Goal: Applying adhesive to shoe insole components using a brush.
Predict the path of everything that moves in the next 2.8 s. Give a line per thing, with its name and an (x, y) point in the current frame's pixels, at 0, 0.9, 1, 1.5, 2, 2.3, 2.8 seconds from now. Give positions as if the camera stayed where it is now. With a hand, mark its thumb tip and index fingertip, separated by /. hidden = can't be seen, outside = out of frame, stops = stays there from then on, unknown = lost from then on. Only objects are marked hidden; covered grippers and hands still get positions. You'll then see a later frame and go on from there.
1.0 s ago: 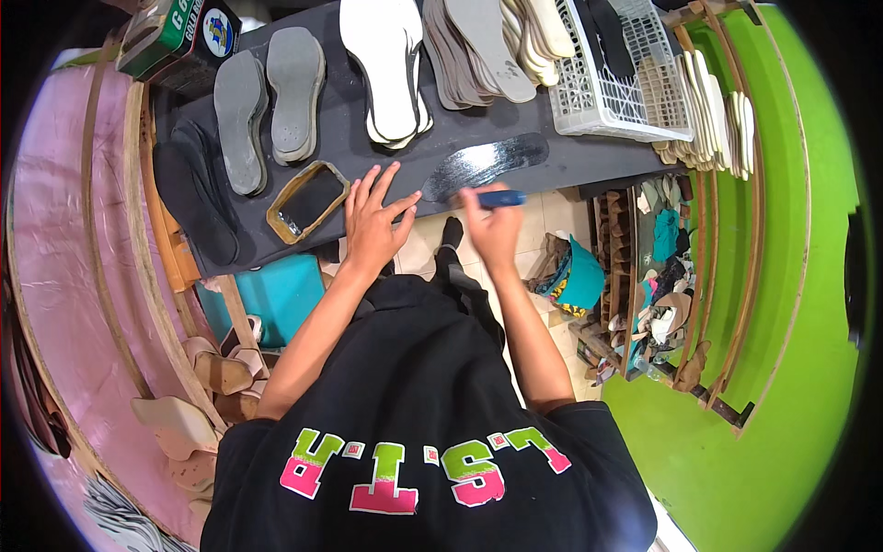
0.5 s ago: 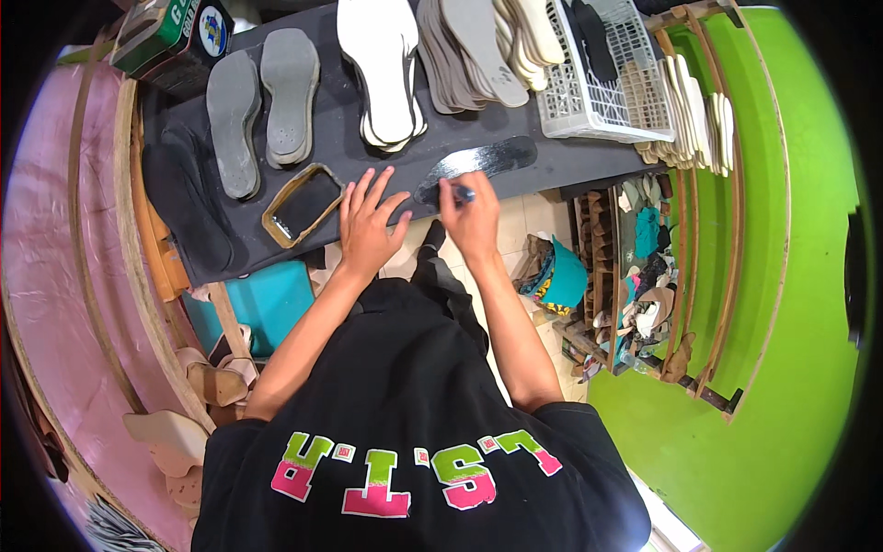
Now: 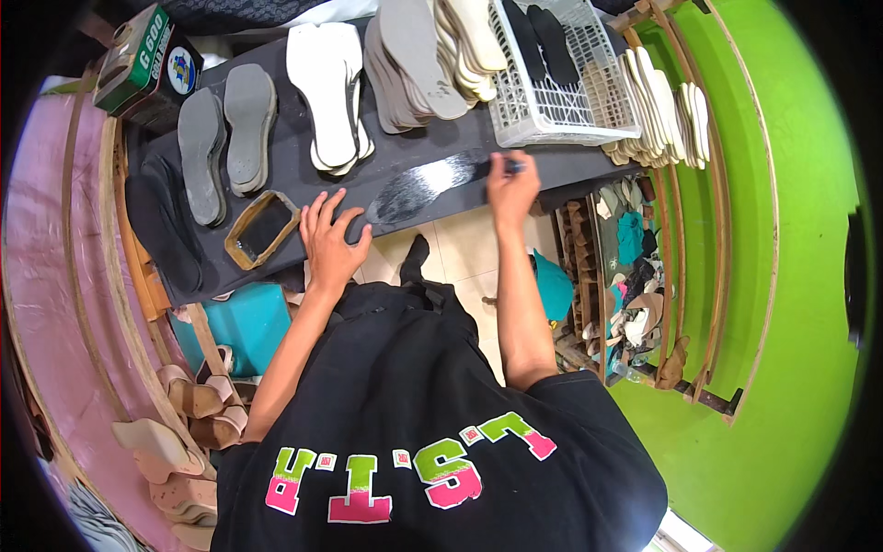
blue-handled glue brush: (508, 167) (416, 166) (471, 155) (376, 170) (321, 201) (311, 208) (276, 218)
left hand: (363, 228)/(358, 212) (350, 232)/(345, 220) (357, 228)/(353, 217) (322, 252)/(310, 233) (270, 258)/(261, 247) (337, 270)/(337, 258) (365, 226)/(345, 203)
right hand: (492, 161)/(497, 162) (405, 180)/(413, 176) (454, 156)/(462, 160) (345, 189)/(353, 180) (302, 217)/(304, 203) (335, 211)/(328, 177) (447, 193)/(425, 157)

